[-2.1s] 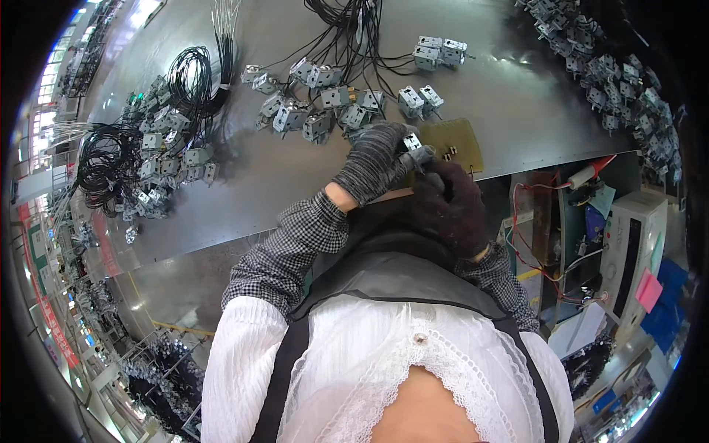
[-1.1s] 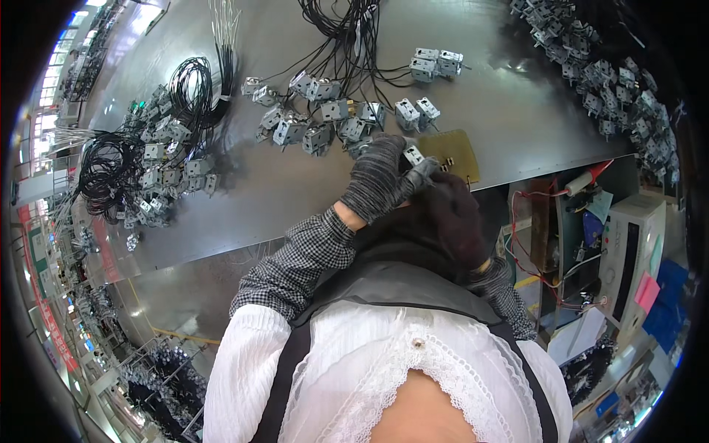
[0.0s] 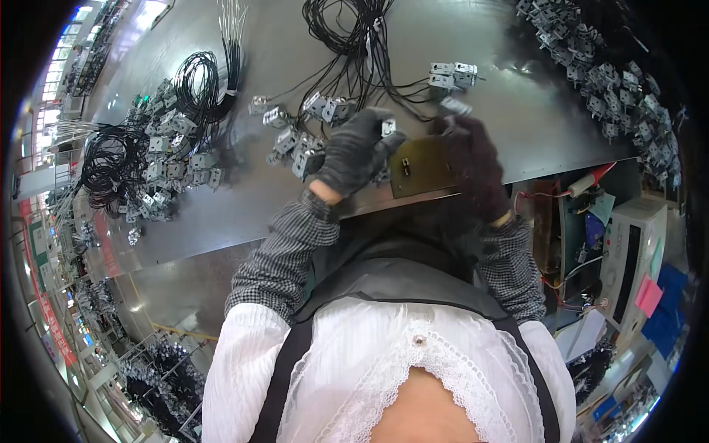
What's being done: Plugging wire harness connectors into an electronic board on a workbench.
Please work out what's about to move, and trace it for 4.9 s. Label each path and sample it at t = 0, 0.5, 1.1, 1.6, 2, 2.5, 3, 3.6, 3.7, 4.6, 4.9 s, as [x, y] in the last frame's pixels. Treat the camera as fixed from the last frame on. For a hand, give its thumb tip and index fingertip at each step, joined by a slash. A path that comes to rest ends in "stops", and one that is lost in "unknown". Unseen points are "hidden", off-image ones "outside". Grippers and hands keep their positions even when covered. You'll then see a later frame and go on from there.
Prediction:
metal thermostat with black lead: [455, 106] [495, 156] stops
metal thermostat with black lead: [388, 127] [406, 155] [411, 146] [411, 154] [415, 161] [415, 158] [420, 153] [440, 127] [439, 122] [426, 141] [426, 141]
metal thermostat with black lead: hidden hidden hidden hidden hidden hidden hidden hidden [423, 146] [408, 153] [411, 162]
coiled bundle of black leads: [349, 28] [336, 43] stops
small metal adjusting tool: [433, 171] [438, 161] [427, 188] [424, 192] [424, 192] [424, 192] [424, 192] [449, 143] [456, 135] [423, 182] [426, 197]
left hand: [398, 137]/[385, 115] [417, 159]/[408, 150] [428, 154]/[407, 144] [420, 168]/[408, 145] [427, 175]/[413, 148] [428, 172]/[410, 149] [360, 146]/[365, 111] [425, 159]/[434, 128] [420, 155]/[424, 126] [422, 167]/[406, 151] [421, 174]/[409, 149]
right hand: [451, 145]/[445, 122] [447, 172]/[448, 157] [429, 196]/[429, 181] [417, 206]/[423, 191] [422, 206]/[418, 196] [426, 198]/[436, 183] [436, 190]/[413, 197] [458, 149]/[450, 136] [461, 141]/[455, 128] [418, 206]/[423, 181] [423, 200]/[431, 182]

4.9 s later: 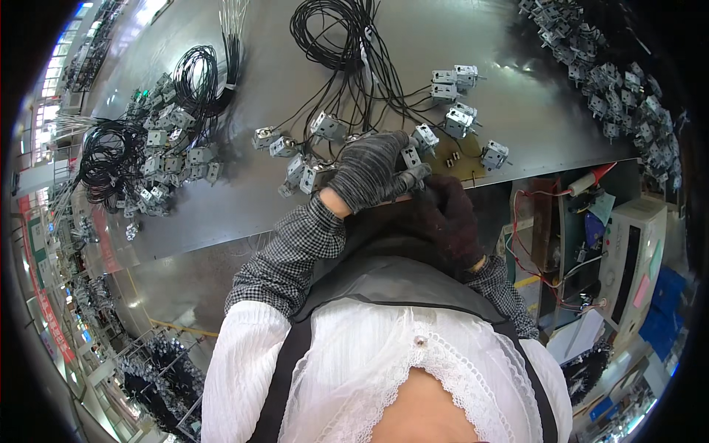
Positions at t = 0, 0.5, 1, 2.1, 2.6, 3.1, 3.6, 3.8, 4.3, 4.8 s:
metal thermostat with black lead: [411, 157] [414, 154] [441, 142] [444, 125] stops
metal thermostat with black lead: hidden hidden hidden [409, 140] [400, 149] [403, 153] [407, 157] [409, 160] [412, 157] [410, 153]
small metal adjusting tool: [425, 193] [430, 191] [427, 188] [425, 166] [432, 174] [431, 186] [429, 190] stops
left hand: [421, 170]/[409, 144] [426, 168]/[406, 144] [415, 151]/[414, 127] [409, 152]/[408, 121] [414, 157]/[404, 147] [421, 164]/[406, 147] [427, 171]/[405, 146] [430, 176]/[407, 148] [433, 171]/[407, 148] [405, 152]/[406, 128]
right hand: [422, 196]/[431, 178] [423, 199]/[431, 182] [443, 181]/[420, 182] [438, 163]/[424, 157] [441, 175]/[438, 163] [430, 198]/[435, 178] [429, 195]/[418, 187] [421, 199]/[430, 184] [417, 203]/[420, 190] [439, 183]/[413, 190]

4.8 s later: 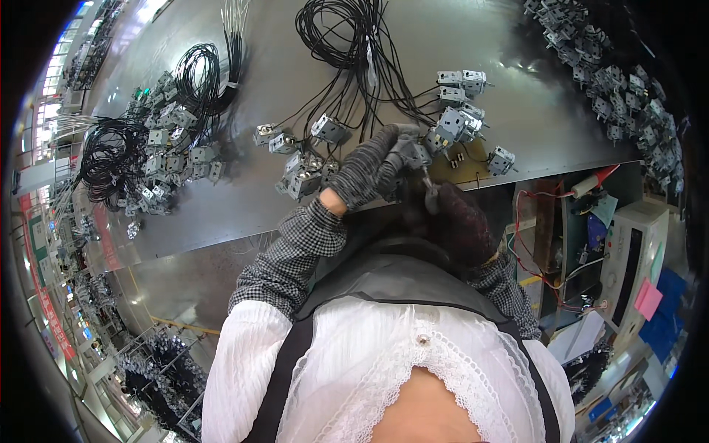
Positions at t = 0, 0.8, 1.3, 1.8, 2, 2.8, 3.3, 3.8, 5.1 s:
metal thermostat with black lead: [417, 155] [440, 100] [422, 127] stops
metal thermostat with black lead: hidden [385, 154] [378, 146] [387, 133] [414, 138] [415, 156] [418, 160] [427, 151] [433, 115]
small metal adjusting tool: [430, 190] [449, 120] [416, 178] [419, 184] [420, 186] [425, 194] [432, 188] [439, 181] [435, 178]
left hand: [410, 152]/[411, 128] [402, 155]/[403, 128] [378, 160]/[376, 131] [392, 140]/[383, 126] [423, 147]/[413, 134] [428, 166]/[412, 144] [434, 172]/[411, 146] [430, 152]/[413, 129] [430, 151]/[419, 138]
right hand: [444, 184]/[417, 191] [455, 124]/[441, 114] [426, 181]/[419, 173] [395, 213]/[387, 192] [377, 224]/[370, 207] [417, 210]/[422, 188] [427, 196]/[432, 183] [463, 180]/[445, 187] [429, 185]/[433, 171]

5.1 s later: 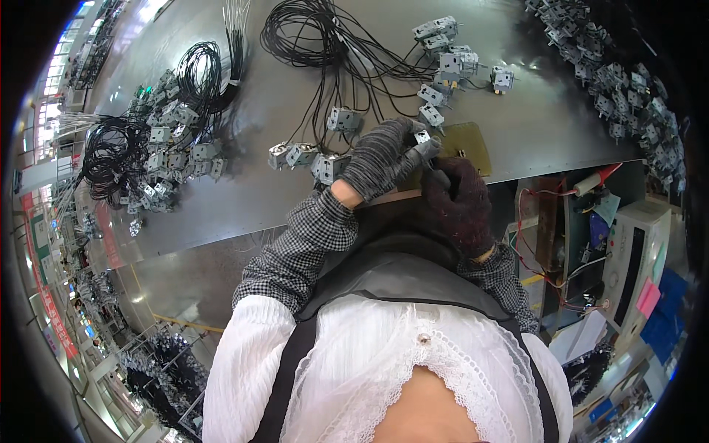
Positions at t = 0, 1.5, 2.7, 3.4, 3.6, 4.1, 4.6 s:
metal thermostat with black lead: [422, 138] [423, 145] [441, 138] stops
metal thermostat with black lead: hidden hidden [409, 145] [415, 158] [416, 157] [417, 152] [411, 149]
small metal adjusting tool: [436, 175] [440, 186] [444, 154] hidden hidden hidden [418, 188]
left hand: [431, 148]/[420, 135] [434, 158]/[415, 133] [418, 155]/[411, 138] [433, 173]/[415, 149] [435, 169]/[418, 141] [431, 161]/[413, 139] [365, 121]/[364, 90]
right hand: [430, 182]/[435, 168] [430, 201]/[437, 183] [458, 156]/[455, 146] [425, 197]/[432, 181] [431, 193]/[423, 189] [434, 189]/[443, 171] [436, 181]/[405, 184]

